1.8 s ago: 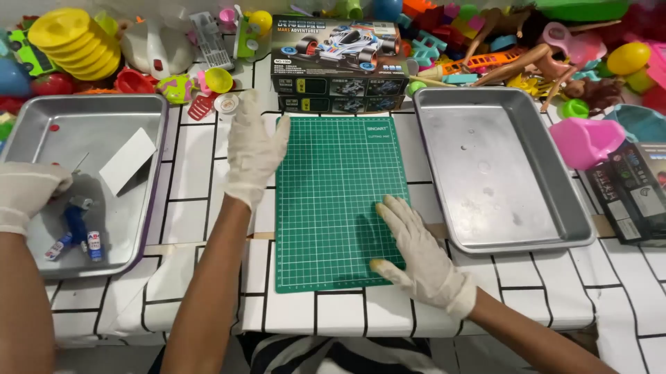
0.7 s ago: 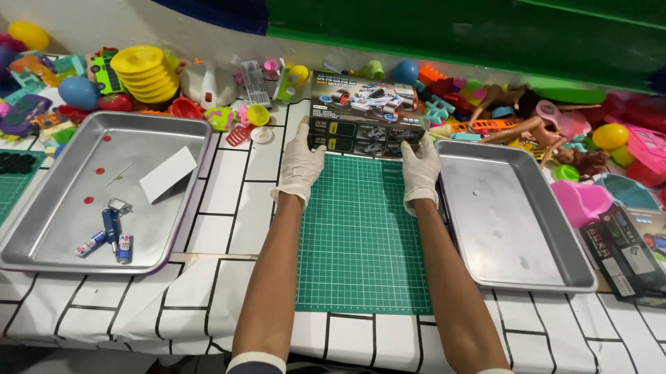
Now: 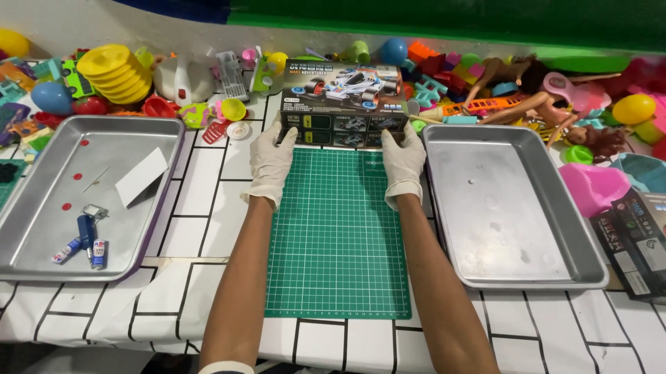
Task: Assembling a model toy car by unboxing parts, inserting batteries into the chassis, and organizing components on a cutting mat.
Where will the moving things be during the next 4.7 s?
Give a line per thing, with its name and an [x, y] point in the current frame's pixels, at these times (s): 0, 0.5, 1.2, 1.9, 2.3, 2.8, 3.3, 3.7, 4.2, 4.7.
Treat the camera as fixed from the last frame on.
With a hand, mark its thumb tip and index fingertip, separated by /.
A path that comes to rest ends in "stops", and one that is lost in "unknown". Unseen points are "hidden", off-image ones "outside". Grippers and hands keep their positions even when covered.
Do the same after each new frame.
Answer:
left hand: [302, 125]/[284, 115] [307, 132]/[287, 117] [299, 139]/[287, 124] [297, 142]/[287, 130] [301, 142]/[287, 127] [313, 145]/[275, 116] [305, 129]/[288, 119] [309, 126]/[286, 110] [310, 124]/[289, 105] [310, 131]/[278, 107]
right hand: [375, 127]/[397, 114] [376, 127]/[396, 113] [383, 132]/[401, 120] [384, 132]/[402, 116] [386, 134]/[404, 116] [386, 139]/[400, 121] [389, 139]/[407, 123] [390, 140]/[407, 124] [389, 150]/[407, 129] [384, 142]/[404, 119]

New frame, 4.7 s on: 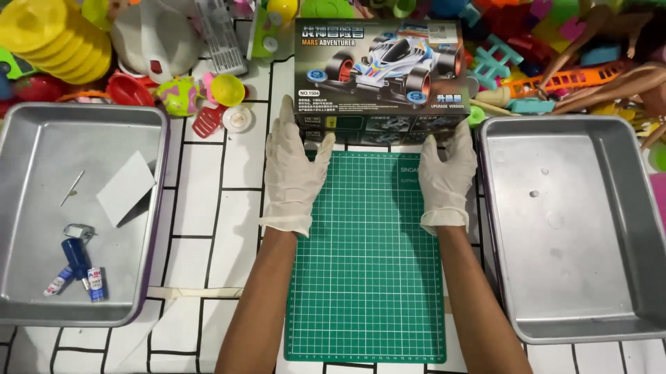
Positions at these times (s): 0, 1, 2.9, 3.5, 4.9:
Mars Adventurer box lid: [381, 69] [381, 69] [378, 292] [340, 366] outside
grey cardboard box base: hidden hidden [376, 229] [376, 229] [364, 363]
black car chassis: hidden hidden hidden [381, 231] [379, 317]
blue car body shell: hidden hidden outside outside [282, 372]
colorful sticker sheet: hidden hidden hidden [411, 219] [402, 303]
bunch of wheels and small car parts: hidden hidden hidden [361, 260] [352, 359]
left hand: [334, 134]/[289, 100] [345, 143]/[275, 87] [96, 286]/[96, 287] [91, 253]/[105, 264] [75, 276]/[96, 283]
right hand: [427, 137]/[458, 110] [432, 148]/[479, 107] [503, 358]/[505, 317] [457, 261]/[474, 260] [456, 353]/[465, 309]

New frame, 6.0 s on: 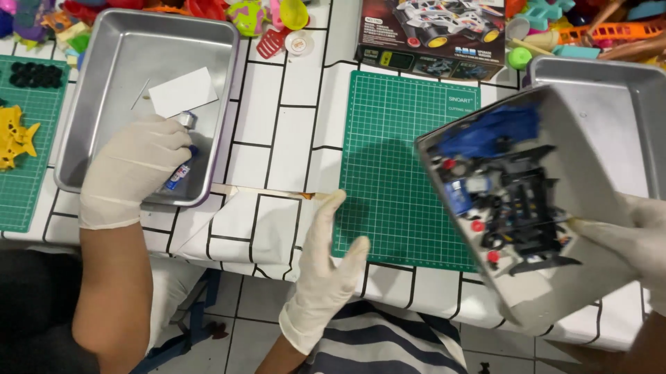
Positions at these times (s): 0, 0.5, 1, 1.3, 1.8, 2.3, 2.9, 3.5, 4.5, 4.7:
grey cardboard box base: [526, 203] [582, 171] [640, 138] outside outside [653, 135] [637, 135] [440, 187] [292, 151] [279, 155]
black car chassis: [526, 211] [562, 199] [600, 186] [625, 177] [597, 190] stops
blue car body shell: [491, 132] [533, 125] [570, 118] [591, 115] [571, 113] stops
colorful sticker sheet: hidden hidden hidden outside outside outside [643, 151] [423, 195] [286, 162] [271, 163]
bunch of wheels and small car parts: [468, 203] [518, 185] [578, 163] [618, 148] [640, 152] stops
left hand: [166, 147]/[180, 154] [151, 156]/[159, 165] [133, 80]/[128, 103] [281, 174]/[274, 149] [400, 256]/[381, 210] [401, 256]/[381, 208] [399, 256]/[379, 208] [417, 275]/[375, 205] [263, 233]/[274, 223] [251, 235]/[260, 223]

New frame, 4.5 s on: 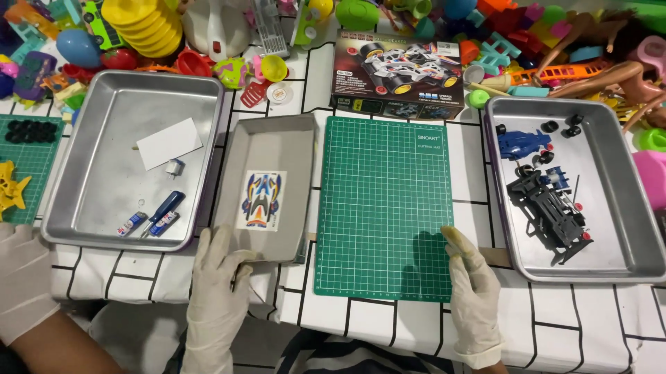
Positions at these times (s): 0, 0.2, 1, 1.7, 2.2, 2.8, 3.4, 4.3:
grey cardboard box base: [265, 189] [247, 192] stops
black car chassis: [547, 213] [547, 213] [549, 205] [602, 194] [397, 248] [394, 243] stops
blue car body shell: [521, 143] [521, 143] [521, 143] [521, 143] [521, 143] [521, 143] [539, 133] [569, 173]
colorful sticker sheet: [261, 199] [242, 200] stops
left hand: [242, 269]/[253, 258] [231, 271]/[240, 259] [335, 318]/[335, 281] [372, 302]/[375, 276] [393, 295]/[369, 235] [392, 291]/[381, 238] stops
right hand: [454, 257]/[453, 231] [454, 257]/[452, 230] [577, 248]/[592, 220] outside [430, 199]/[399, 179] [555, 182]/[555, 181] [544, 153]/[551, 127] [583, 163]/[563, 153]

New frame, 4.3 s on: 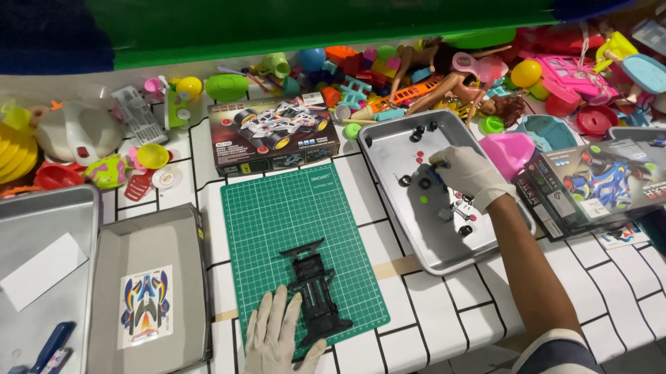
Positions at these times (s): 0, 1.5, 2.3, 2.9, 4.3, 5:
small metal battery contact: hidden hidden hidden [354, 225] [318, 263] [316, 266]
left hand: [327, 338]/[299, 293] [317, 324]/[307, 297] [331, 327]/[287, 285] [344, 327]/[298, 276] [349, 331]/[302, 277] [351, 330]/[302, 276]
right hand: [445, 166]/[430, 161] [406, 190]/[392, 177] [402, 189]/[395, 177] [355, 229]/[350, 224] [322, 266]/[315, 258] [316, 274]/[309, 262]

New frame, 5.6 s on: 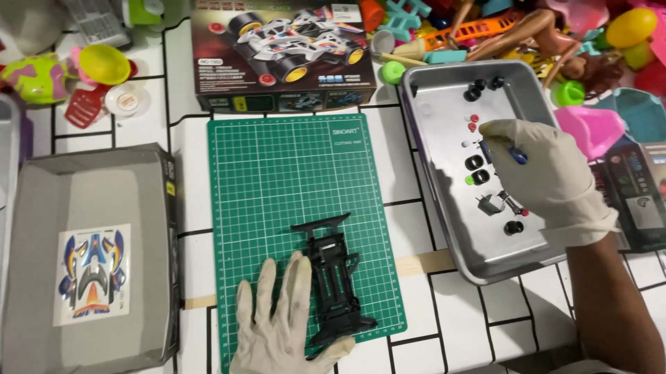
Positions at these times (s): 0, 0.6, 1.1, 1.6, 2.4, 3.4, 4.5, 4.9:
right hand: [491, 148]/[479, 136] [498, 210]/[493, 188] [510, 170]/[496, 155] [500, 141]/[484, 127] [372, 225]/[352, 226] [340, 259]/[305, 232] [337, 260]/[314, 232] [339, 262]/[311, 233]

